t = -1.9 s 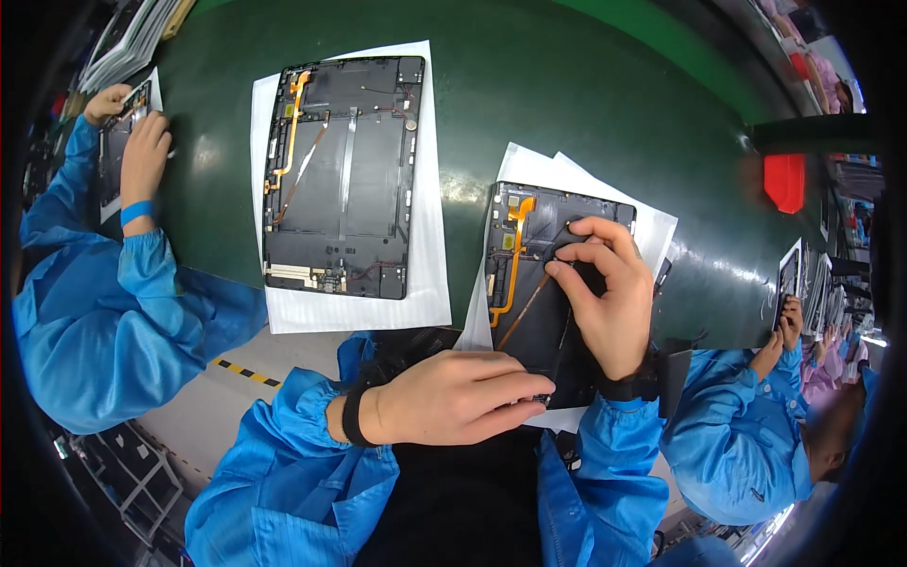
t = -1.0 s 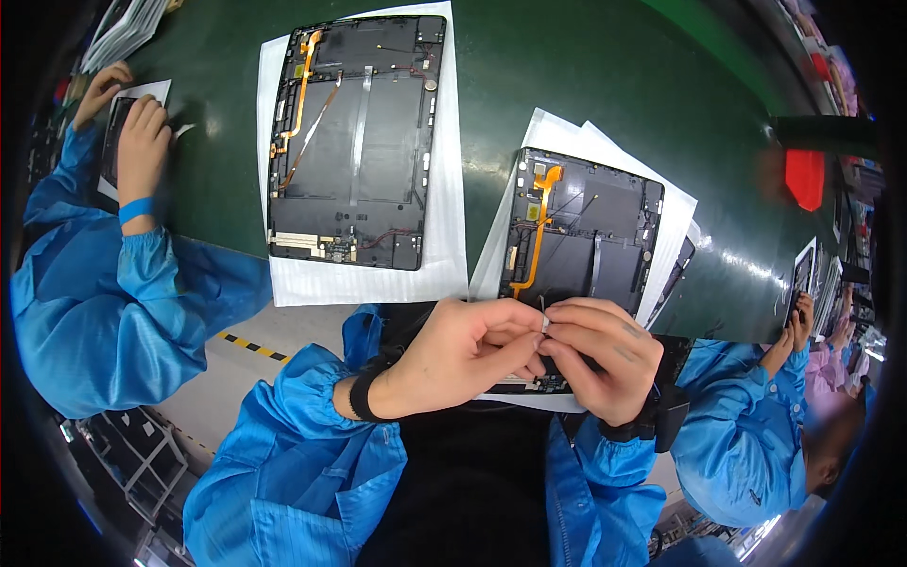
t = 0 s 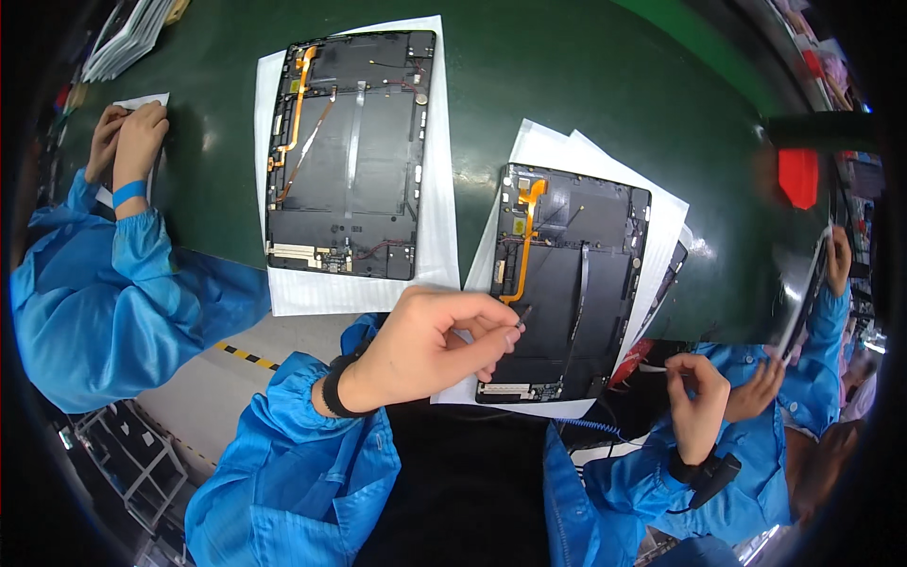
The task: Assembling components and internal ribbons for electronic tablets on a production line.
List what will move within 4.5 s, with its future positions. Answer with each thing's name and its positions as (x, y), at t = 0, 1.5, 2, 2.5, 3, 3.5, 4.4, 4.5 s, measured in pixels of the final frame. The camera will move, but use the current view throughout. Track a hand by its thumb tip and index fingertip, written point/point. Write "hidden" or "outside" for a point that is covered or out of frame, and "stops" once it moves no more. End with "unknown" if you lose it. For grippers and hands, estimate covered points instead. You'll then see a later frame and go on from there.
left hand: (507, 336)/(517, 330) (503, 345)/(528, 311) (504, 341)/(534, 300) (521, 341)/(551, 275) (527, 332)/(554, 259) (543, 312)/(567, 244) (571, 396)/(596, 374) (570, 396)/(595, 373)
right hand: (672, 369)/(673, 359) (574, 254)/(585, 245) (573, 253)/(584, 243) (573, 252)/(583, 242) (576, 238)/(585, 227) (592, 245)/(601, 228) (589, 380)/(601, 362) (591, 377)/(602, 361)

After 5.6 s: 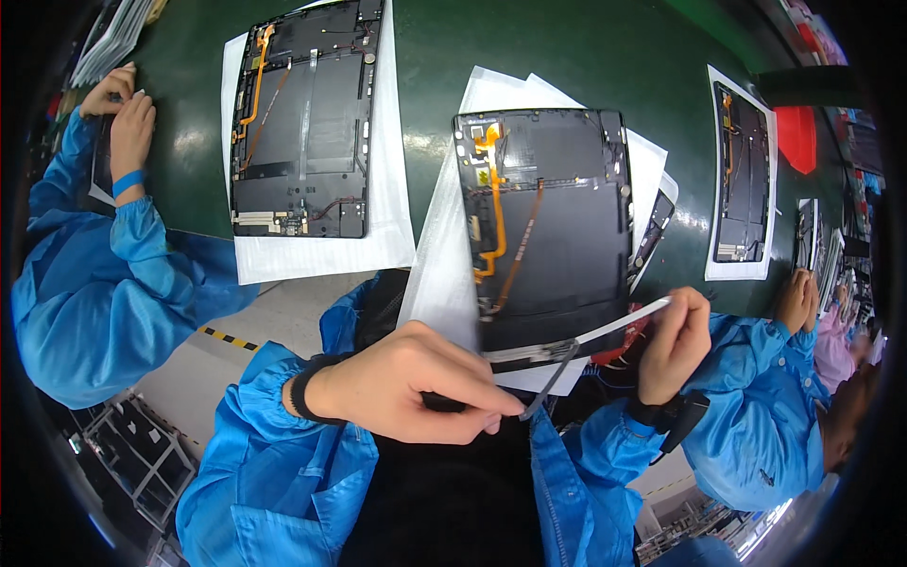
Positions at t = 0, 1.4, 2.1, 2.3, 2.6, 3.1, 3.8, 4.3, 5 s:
black tablet chassis: (546, 234) (539, 231) (537, 232) (538, 231) (538, 232) (540, 231) (541, 232) (549, 236) (301, 120)
black tablet chassis: (653, 227) hidden hidden hidden hidden hidden hidden hidden (549, 250)
white foam sheet: (489, 94) (489, 94) (489, 94) (489, 94) (489, 94) (489, 94) (500, 95) (532, 88) (354, 243)
white foam sheet: (641, 163) (641, 163) (641, 163) (641, 163) (641, 163) (641, 163) (641, 163) (641, 163) (500, 169)
left hand: (483, 417)/(517, 410) (497, 366)/(522, 316) (483, 376)/(544, 333) (483, 376)/(543, 333) (486, 375)/(539, 332) (495, 359)/(531, 320) (458, 246)/(450, 224) (502, 272)/(486, 198) (230, 138)/(218, 106)
right hand: (674, 298)/(668, 299) (574, 211)/(581, 196) (565, 208)/(572, 194) (565, 208)/(573, 195) (565, 208)/(572, 194) (567, 192)/(578, 154) (620, 224)/(633, 196) (625, 234)/(627, 199) (664, 249)/(668, 219)

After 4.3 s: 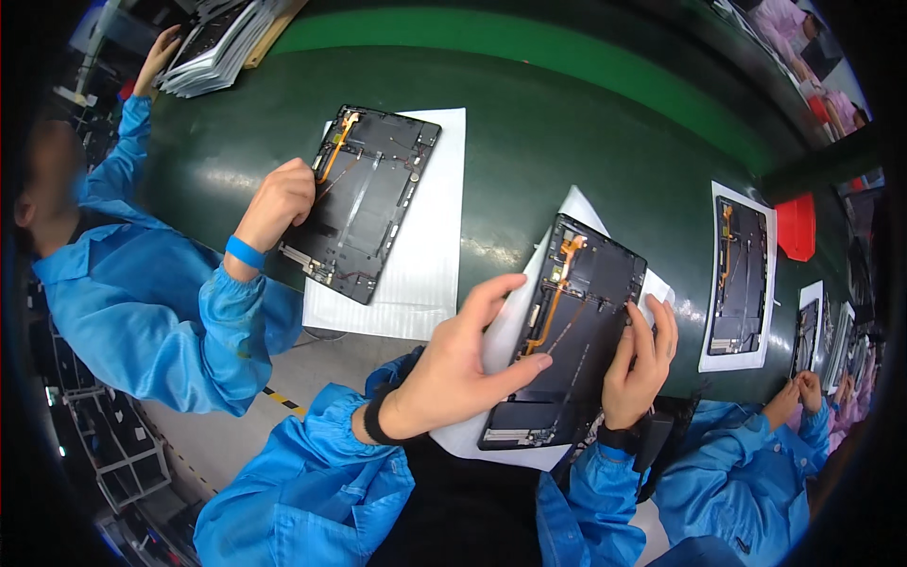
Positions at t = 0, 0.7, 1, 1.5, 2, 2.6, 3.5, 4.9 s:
black tablet chassis: (570, 333) (385, 209) (390, 211) (390, 211) (390, 211) hidden hidden hidden
black tablet chassis: hidden (568, 344) (571, 345) (591, 352) (595, 352) stops
white foam sheet: (570, 210) (407, 319) (404, 322) (404, 322) (404, 322) hidden hidden hidden
white foam sheet: (656, 291) (538, 276) (537, 275) (541, 286) stops
left hand: (530, 356)/(526, 300) (320, 206)/(310, 173) (289, 232)/(288, 189) (507, 412)/(512, 388) (553, 393)/(561, 379) (543, 390)/(555, 381) (545, 389)/(562, 378) (532, 386)/(542, 382)
right hand: (632, 334)/(636, 305) (665, 346)/(669, 321) (660, 361)/(668, 341) (641, 331)/(646, 314) (606, 343)/(616, 340) (564, 388)/(571, 373) (566, 391)/(576, 376) (604, 407)/(611, 387)

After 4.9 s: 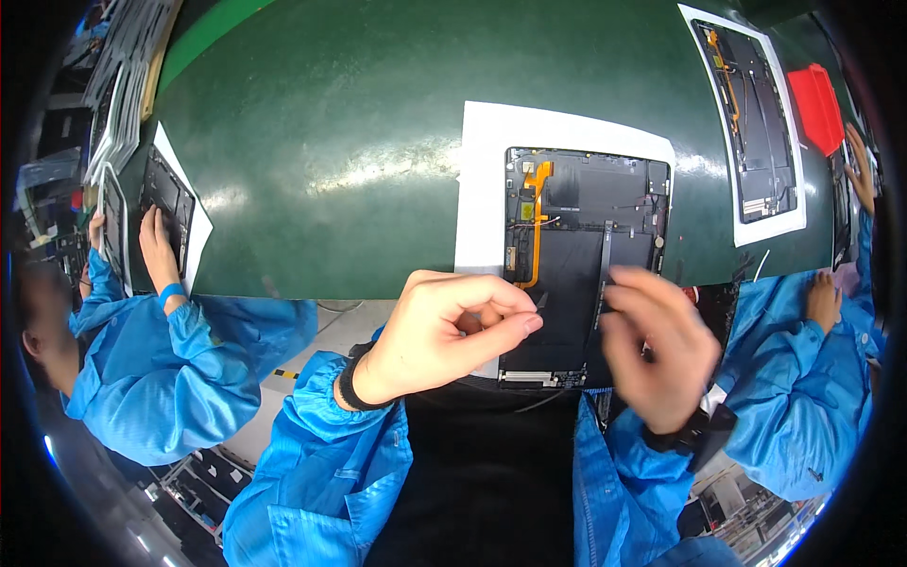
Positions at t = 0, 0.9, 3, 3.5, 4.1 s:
left hand: (520, 324)/(531, 315) (525, 338)/(554, 304) (592, 362)/(611, 354) (576, 371)/(594, 349) (576, 390)/(602, 366)
right hand: (623, 325)/(623, 300) (591, 243)/(604, 234) (592, 369)/(600, 363) (590, 374)/(602, 351) (621, 358)/(625, 350)

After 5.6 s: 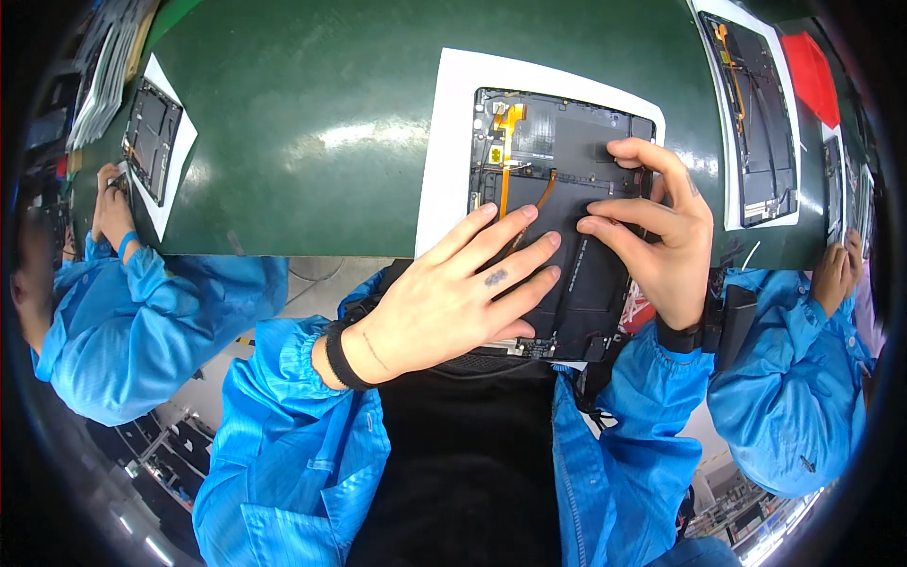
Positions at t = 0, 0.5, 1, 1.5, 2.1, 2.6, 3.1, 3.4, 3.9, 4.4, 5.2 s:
black tablet chassis: (557, 224) (554, 222) (554, 221) (556, 222) (557, 222) (560, 223) (564, 221) (558, 222) (560, 221) (543, 215) (392, 100)
white foam sheet: (451, 153) (451, 153) (451, 153) (451, 153) (451, 153) (451, 153) (451, 153) (451, 153) (451, 153) (444, 185) (274, 108)
left hand: (519, 334)/(548, 277) (506, 343)/(544, 305) (513, 343)/(560, 325) (515, 350)/(558, 323) (512, 348)/(554, 317) (527, 329)/(566, 279) (536, 305)/(577, 248) (536, 308)/(574, 251) (537, 300)/(578, 227) (417, 300)/(399, 274) (307, 181)/(306, 167)
right hand: (593, 229)/(598, 204) (584, 204)/(596, 187) (582, 199)/(593, 181) (586, 199)/(591, 181) (608, 201)/(631, 157) (600, 193)/(605, 167) (599, 201)/(608, 190) (593, 188)/(602, 180) (594, 195)/(600, 167) (589, 170)/(599, 125) (713, 212)/(736, 200)

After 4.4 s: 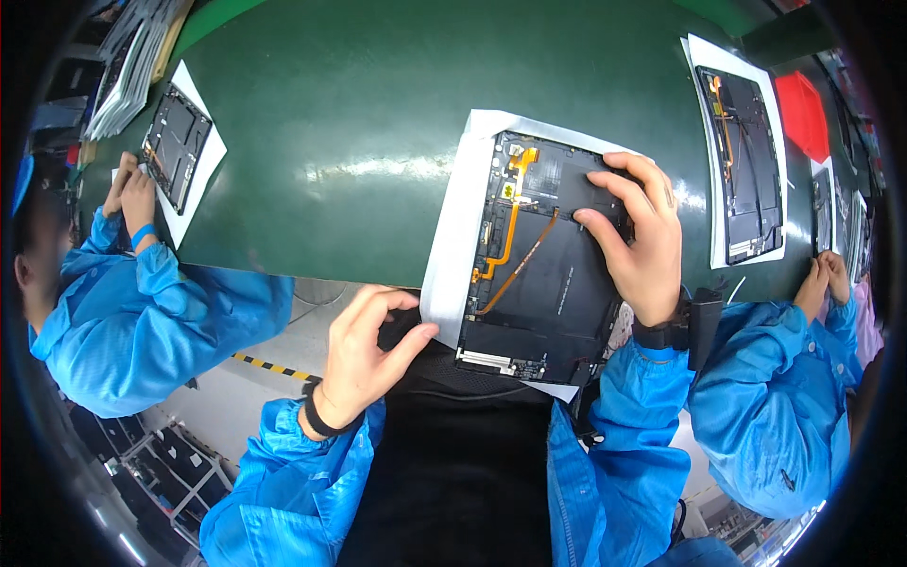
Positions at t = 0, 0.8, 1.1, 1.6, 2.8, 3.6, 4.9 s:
black tablet chassis: (546, 258) (417, 145) (323, 122) stops
black tablet chassis: (744, 166) (745, 164) (742, 162) (759, 159) (538, 283) (543, 277) (542, 270)
white foam sheet: (459, 227) (305, 139) (232, 148) (245, 161) stops
white foam sheet: (719, 60) (723, 64) (722, 62) (734, 56) (550, 146) (535, 150) (535, 150)
left hand: (427, 329)/(413, 305) (332, 212)/(331, 198) (257, 188)/(258, 170) (705, 245)/(687, 215) (484, 347)/(495, 292) (498, 373)/(520, 359) (490, 359)/(507, 339)
right hand: (588, 219)/(600, 178) (702, 254)/(724, 242) (707, 248)/(722, 241) (753, 256)/(756, 255) (565, 255)/(563, 230) (552, 252)/(557, 234) (514, 346)/(513, 333)

